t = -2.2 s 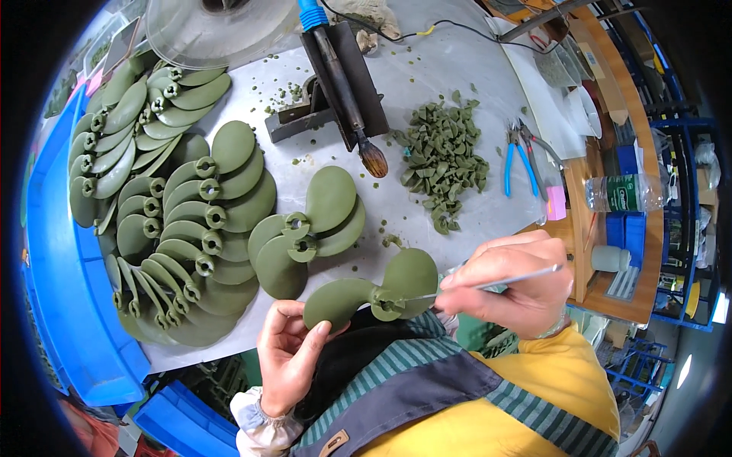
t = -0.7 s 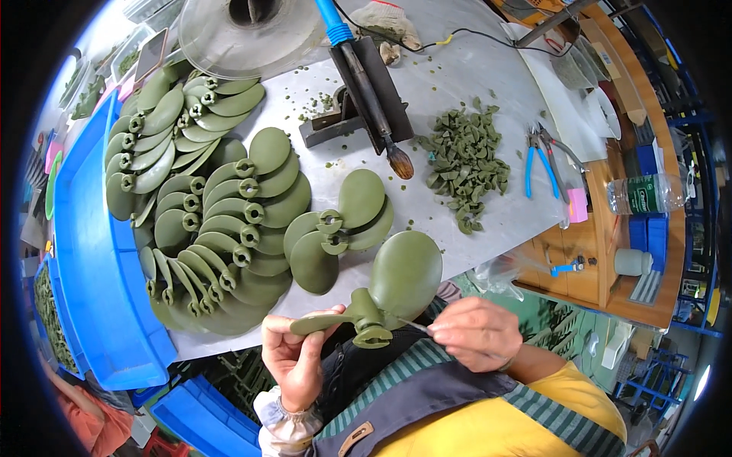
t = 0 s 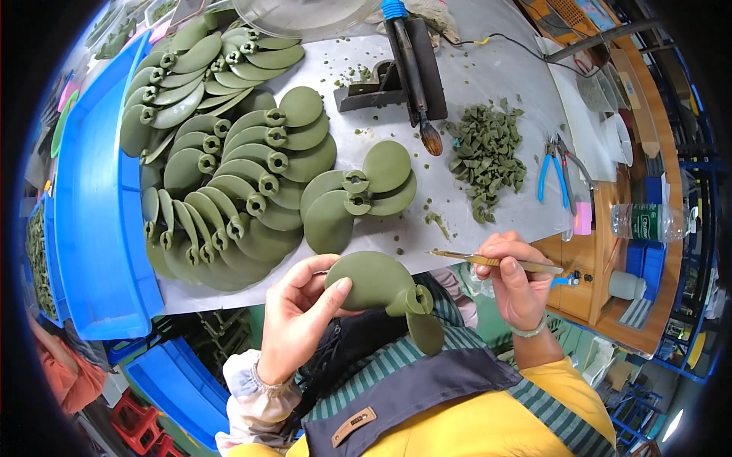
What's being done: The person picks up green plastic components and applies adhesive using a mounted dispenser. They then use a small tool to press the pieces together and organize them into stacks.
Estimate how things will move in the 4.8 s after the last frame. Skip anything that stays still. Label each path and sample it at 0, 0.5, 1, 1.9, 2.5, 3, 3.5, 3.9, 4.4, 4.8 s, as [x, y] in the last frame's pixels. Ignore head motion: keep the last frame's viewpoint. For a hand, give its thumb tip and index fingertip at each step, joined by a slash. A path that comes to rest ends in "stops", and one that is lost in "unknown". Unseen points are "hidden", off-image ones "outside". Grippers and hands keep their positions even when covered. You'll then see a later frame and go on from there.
metal scalpel: [498, 262] [498, 280] [511, 268] [526, 231] [509, 219] [464, 269] [510, 274] [500, 284] [513, 265] [525, 225]
green two-blade propeller: [403, 295] [402, 289] [252, 343] [119, 304] stops
green two-blade propeller: [357, 203] [357, 203] [357, 203] [357, 203] [357, 203] [357, 203] [357, 203] [357, 203] [357, 203] [368, 220]
small green plastic chip: hidden hidden hidden hidden [486, 218] [433, 292] [409, 270] [415, 270] [429, 262] [446, 214]
left hand: [344, 285]/[343, 259] [342, 290]/[337, 269] [171, 323]/[155, 300] [90, 289]/[85, 270] [427, 296]/[440, 286] [428, 302]/[426, 277] [404, 278]/[403, 260] [405, 282]/[403, 264] [333, 249]/[302, 212] [326, 258]/[312, 234]
right hand: [503, 263]/[485, 255] [500, 287]/[481, 270] [525, 279]/[505, 259] [511, 227]/[513, 216] [489, 232]/[498, 224] [449, 303]/[447, 287] [496, 270]/[481, 269] [475, 279]/[471, 276] [507, 262]/[488, 262] [537, 215]/[511, 217]

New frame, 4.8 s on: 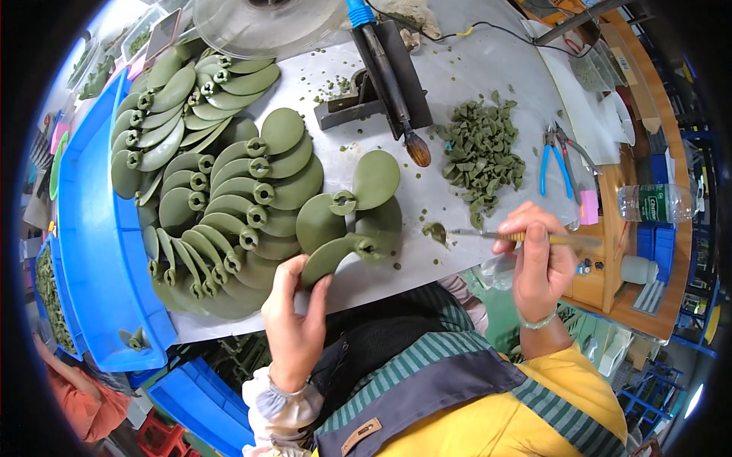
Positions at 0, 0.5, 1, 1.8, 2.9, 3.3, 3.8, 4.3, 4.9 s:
metal scalpel: [520, 236] [495, 140] [489, 133] [489, 132] [492, 200] [493, 213] [498, 221] [450, 283] [451, 293]
green two-blade propeller: [359, 243] [384, 269] [397, 243] [403, 237] [406, 238] [406, 240] [409, 266] [370, 276] [373, 287]
small green plastic chip: [436, 232] [422, 159] [417, 156] [416, 156] [411, 227] [411, 230] hidden hidden hidden
left hand: [325, 281]/[308, 260] [338, 283]/[330, 255] [355, 268]/[347, 246] [362, 268]/[352, 247] [363, 270]/[351, 248] [363, 274]/[350, 251] [358, 293]/[341, 266] [326, 301]/[298, 275] [327, 309]/[295, 285]
right hand: [532, 225]/[505, 228] [475, 129]/[468, 137] [466, 126]/[458, 131] [464, 122]/[461, 133] [454, 198]/[456, 202] [461, 204]/[467, 214] [495, 202]/[484, 208] [454, 304]/[450, 283] [449, 313]/[444, 295]

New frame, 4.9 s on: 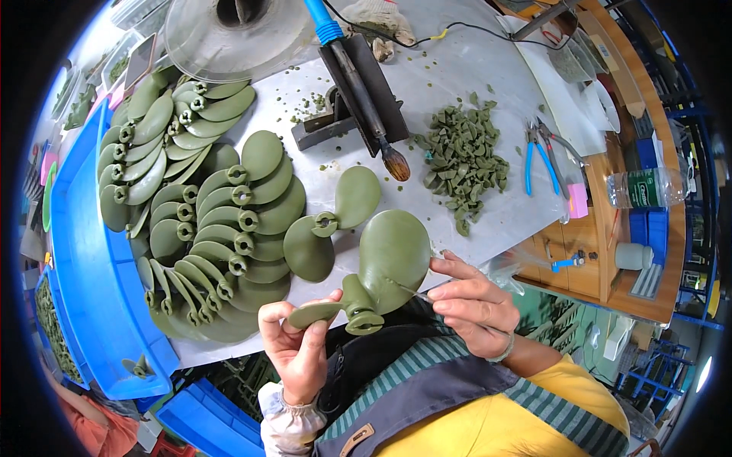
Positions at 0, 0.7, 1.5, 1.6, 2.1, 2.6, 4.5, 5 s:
metal scalpel: [440, 304] [487, 271] [508, 284] [501, 281] [538, 234] [479, 227] [476, 293] [512, 245]
green two-blade propeller: [361, 305] [378, 286] [144, 357] [91, 337] [126, 341] [126, 351] stops
green two-blade propeller: [325, 223] [325, 223] [325, 223] [325, 223] [325, 223] [325, 223] [325, 223] [343, 233]
small green plastic chip: hidden hidden hidden hidden hidden [452, 227] [397, 281] [418, 238]
left hand: [321, 326]/[287, 305] [332, 317]/[320, 277] [144, 384]/[122, 358] [100, 366]/[84, 351] [118, 356]/[115, 329] [304, 367]/[311, 358] [391, 291]/[387, 269] [322, 270]/[290, 240]
right hand: [440, 323]/[433, 306] [495, 280]/[473, 264] [474, 329]/[470, 294] [476, 316]/[469, 288] [514, 220]/[514, 213] [460, 239]/[466, 230] [450, 296]/[448, 290] [507, 240]/[487, 241]

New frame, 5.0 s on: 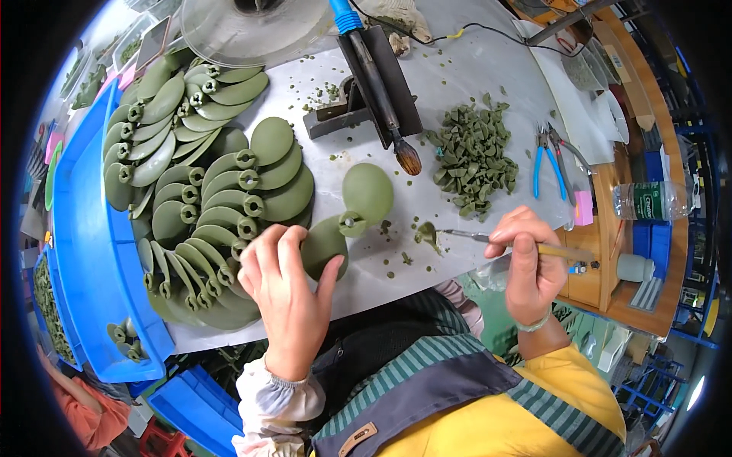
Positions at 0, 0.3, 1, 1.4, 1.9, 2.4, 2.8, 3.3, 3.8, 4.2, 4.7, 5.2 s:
metal scalpel: [520, 244] [530, 198] [478, 135] [476, 134] [477, 133] [483, 141] [475, 185] [469, 192] [487, 209] [465, 278] [463, 291] [462, 295]
green two-blade propeller: [350, 224] [345, 255] [382, 232] [385, 224] [384, 223] [384, 222] [386, 222] [386, 222] [388, 253] [366, 278] [366, 287] [367, 291]
small green plastic chip: [427, 232] [440, 182] [410, 162] [407, 162] [407, 161] [404, 173] [391, 212] [389, 213] hidden hidden hidden hidden
left hand: [326, 261]/[296, 228] [311, 285]/[292, 257] [342, 246]/[331, 223] [346, 239]/[334, 216] [346, 238]/[335, 215] [346, 237]/[334, 216] [346, 239]/[332, 216] [346, 239]/[330, 215] [342, 266]/[321, 240] [322, 290]/[296, 268] [318, 299]/[299, 274] [316, 301]/[297, 278]
right hand: [516, 239]/[496, 239] [519, 184]/[501, 185] [447, 133]/[446, 138] [449, 128]/[448, 140] [445, 131]/[445, 136] [449, 138]/[448, 147] [435, 180]/[437, 191] [426, 193]/[428, 195] [458, 213]/[454, 214] [454, 285]/[446, 264] [448, 303]/[444, 287] [445, 307]/[441, 291]

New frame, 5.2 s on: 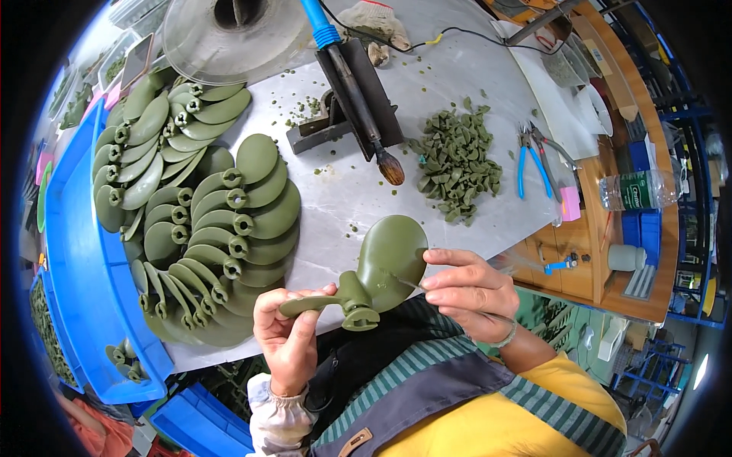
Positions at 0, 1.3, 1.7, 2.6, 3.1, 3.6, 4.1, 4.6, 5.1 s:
metal scalpel: [452, 300] [427, 313] [435, 307] [454, 235] [461, 225] [484, 238] [506, 173] stops
green two-blade propeller: [358, 303] [356, 297] [357, 295] [343, 333] [96, 322] [112, 339] [115, 345] stops
left hand: [310, 314]/[289, 293] [313, 316]/[285, 292] [313, 314]/[286, 290] [293, 344]/[276, 300] [88, 339]/[79, 322] [106, 341]/[106, 326] [97, 348]/[88, 322] [175, 327]/[166, 313] [127, 303]/[143, 259]
right hand: [436, 313]/[431, 298] [424, 321]/[419, 309] [422, 324]/[416, 311] [453, 241]/[450, 236] [460, 235]/[457, 229] [485, 231]/[483, 229] [506, 197]/[502, 185] [478, 217]/[478, 203] [477, 222]/[474, 211]

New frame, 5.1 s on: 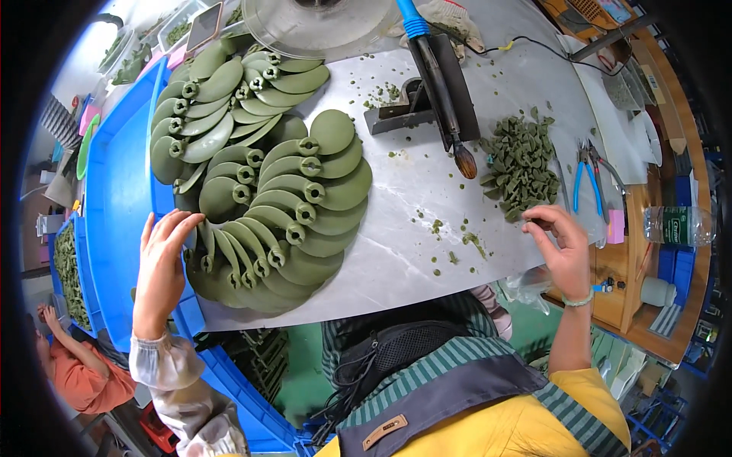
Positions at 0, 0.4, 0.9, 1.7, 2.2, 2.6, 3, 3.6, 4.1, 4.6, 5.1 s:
nested bunch of green propellers: [205, 260] [204, 268] [215, 291] [211, 308] [211, 308] [213, 298] [226, 303] [235, 323] [238, 365] [411, 278] [411, 261]
small green plastic chip: [527, 222] [524, 230] [533, 231] hidden hidden hidden hidden hidden [439, 269] [491, 230] [490, 232]
left hand: [169, 254]/[196, 213] [180, 257]/[187, 232] [183, 286]/[188, 271] [226, 331]/[193, 301] [234, 327]/[208, 293] [209, 290]/[206, 227] [210, 303]/[206, 258] [225, 330]/[217, 304] [208, 380]/[178, 337] [367, 301]/[359, 269] [371, 288]/[364, 256]
right hand: [533, 228]/[531, 216] [527, 236]/[526, 226] [525, 236]/[524, 224] [351, 343]/[337, 337] [279, 321]/[262, 291] [292, 309]/[271, 287] [296, 305]/[275, 287] [300, 314]/[287, 291] [449, 275]/[434, 259] [494, 240]/[492, 220] [505, 240]/[498, 226]

